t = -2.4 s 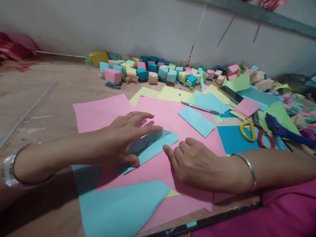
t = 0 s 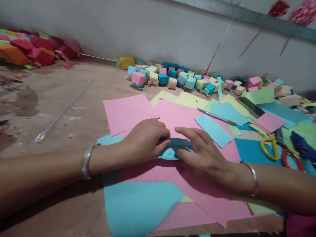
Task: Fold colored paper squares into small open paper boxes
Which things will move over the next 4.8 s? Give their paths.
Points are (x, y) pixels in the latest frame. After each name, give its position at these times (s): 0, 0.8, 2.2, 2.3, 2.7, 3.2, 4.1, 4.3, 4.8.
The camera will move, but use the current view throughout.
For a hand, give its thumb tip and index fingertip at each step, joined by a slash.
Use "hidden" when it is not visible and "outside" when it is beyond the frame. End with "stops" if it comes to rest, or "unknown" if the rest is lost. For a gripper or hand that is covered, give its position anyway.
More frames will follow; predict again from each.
light blue folded paper box: (174, 149) (173, 151) (166, 123) (166, 126) (174, 140) (178, 154) (184, 145) (183, 152) (187, 157)
left hand: (169, 141)/(166, 145) (168, 144)/(171, 144) (178, 124)/(181, 135) (181, 133)/(180, 133) (174, 149)/(178, 146) unknown
right hand: (185, 153)/(182, 156) (181, 157)/(171, 155) (173, 163)/(172, 133) (172, 166)/(172, 135) (184, 139)/(190, 132) (183, 140)/(181, 142) (184, 136)/(182, 132) (181, 140)/(184, 138) (184, 144)/(182, 143)

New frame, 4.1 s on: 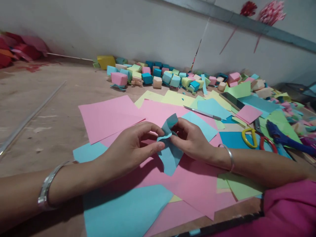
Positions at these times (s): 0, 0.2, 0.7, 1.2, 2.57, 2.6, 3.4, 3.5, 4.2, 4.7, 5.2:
light blue folded paper box: (170, 146) (169, 153) (172, 158) (176, 163) (169, 123) (169, 123) (170, 134) (168, 132) (163, 132) (163, 115) (152, 99)
left hand: (168, 144)/(165, 139) (165, 141)/(165, 140) (164, 146)/(163, 145) (165, 142)/(162, 145) (158, 105)/(152, 114) (158, 105)/(152, 114) (161, 113)/(162, 116) (161, 112)/(167, 115) (163, 108)/(165, 117) (166, 117)/(167, 114) (166, 112)/(160, 108)
right hand: (169, 137)/(168, 132) (167, 141)/(169, 139) (169, 145)/(167, 144) (169, 142)/(174, 141) (171, 104)/(166, 106) (171, 103)/(165, 107) (172, 111)/(170, 116) (172, 110)/(172, 116) (169, 107)/(170, 117) (175, 112)/(170, 110) (162, 111)/(163, 109)

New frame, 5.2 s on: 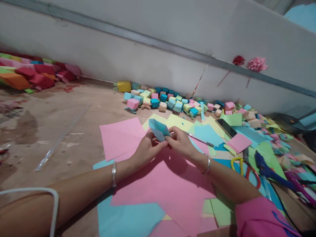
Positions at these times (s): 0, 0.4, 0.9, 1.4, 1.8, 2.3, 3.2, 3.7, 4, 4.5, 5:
light blue folded paper box: (159, 130) (168, 128) (160, 131) (160, 135) (163, 136) (168, 132) (166, 141) (168, 142) (168, 142) (166, 140) (168, 145)
left hand: (169, 143)/(165, 137) (165, 142)/(162, 128) (159, 142)/(160, 136) (156, 140)/(163, 132) (157, 142)/(166, 133) (162, 140)/(164, 135) (165, 140)/(162, 137) (164, 141)/(161, 141) (164, 139)/(162, 141) (163, 139)/(163, 138) (164, 141)/(166, 142)
right hand: (166, 139)/(167, 137) (169, 138)/(173, 141) (165, 138)/(169, 140) (167, 139)/(163, 139) (168, 135)/(169, 130) (171, 133)/(169, 131) (167, 138)/(164, 138) (168, 138)/(165, 138) (168, 135)/(170, 137) (177, 137)/(167, 138) (173, 142)/(172, 145)

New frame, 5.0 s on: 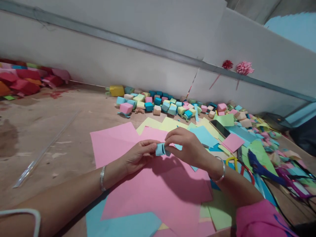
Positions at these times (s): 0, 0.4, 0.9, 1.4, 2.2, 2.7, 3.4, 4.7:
light blue folded paper box: (162, 149) (164, 152) (165, 153) (164, 152) (164, 158) (165, 153) (163, 154) (151, 123)
left hand: (159, 146)/(161, 146) (161, 148)/(161, 149) (164, 150)/(169, 145) (164, 149)/(168, 147) (164, 152)/(167, 153) (164, 151)/(168, 150) (162, 148)/(165, 150) (163, 202)/(160, 207)
right hand: (167, 146)/(166, 149) (168, 146)/(169, 151) (174, 148)/(171, 152) (174, 148)/(168, 150) (166, 150)/(165, 155) (173, 151)/(170, 154) (170, 153)/(168, 154) (156, 117)/(157, 121)

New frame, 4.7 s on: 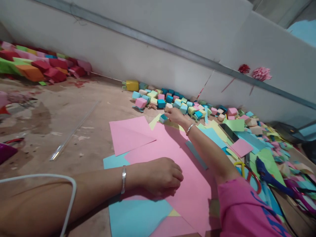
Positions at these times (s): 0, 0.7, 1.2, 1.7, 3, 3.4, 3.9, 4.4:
pink paper square: hidden hidden hidden (135, 129) (165, 126) (167, 129) (172, 128) (176, 132)
right hand: (168, 113)/(169, 118) (154, 141)/(154, 142) (152, 141)/(151, 142) (152, 141)/(151, 144) (177, 132)/(178, 132) (179, 135)/(172, 133) (183, 130)/(188, 135) (183, 132)/(184, 128)

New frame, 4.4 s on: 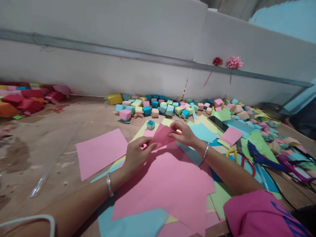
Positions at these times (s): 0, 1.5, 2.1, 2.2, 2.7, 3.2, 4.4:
pink paper square: (162, 136) (167, 147) (160, 149) (159, 149) (158, 152) (160, 150) (158, 153)
left hand: (156, 144)/(156, 142) (157, 147)/(158, 154) (156, 153)/(156, 148) (155, 153)/(155, 148) (145, 161)/(148, 161) (153, 163)/(161, 163) (120, 184)/(129, 184)
right hand: (169, 135)/(170, 131) (168, 134)/(170, 137) (166, 140)/(166, 141) stops

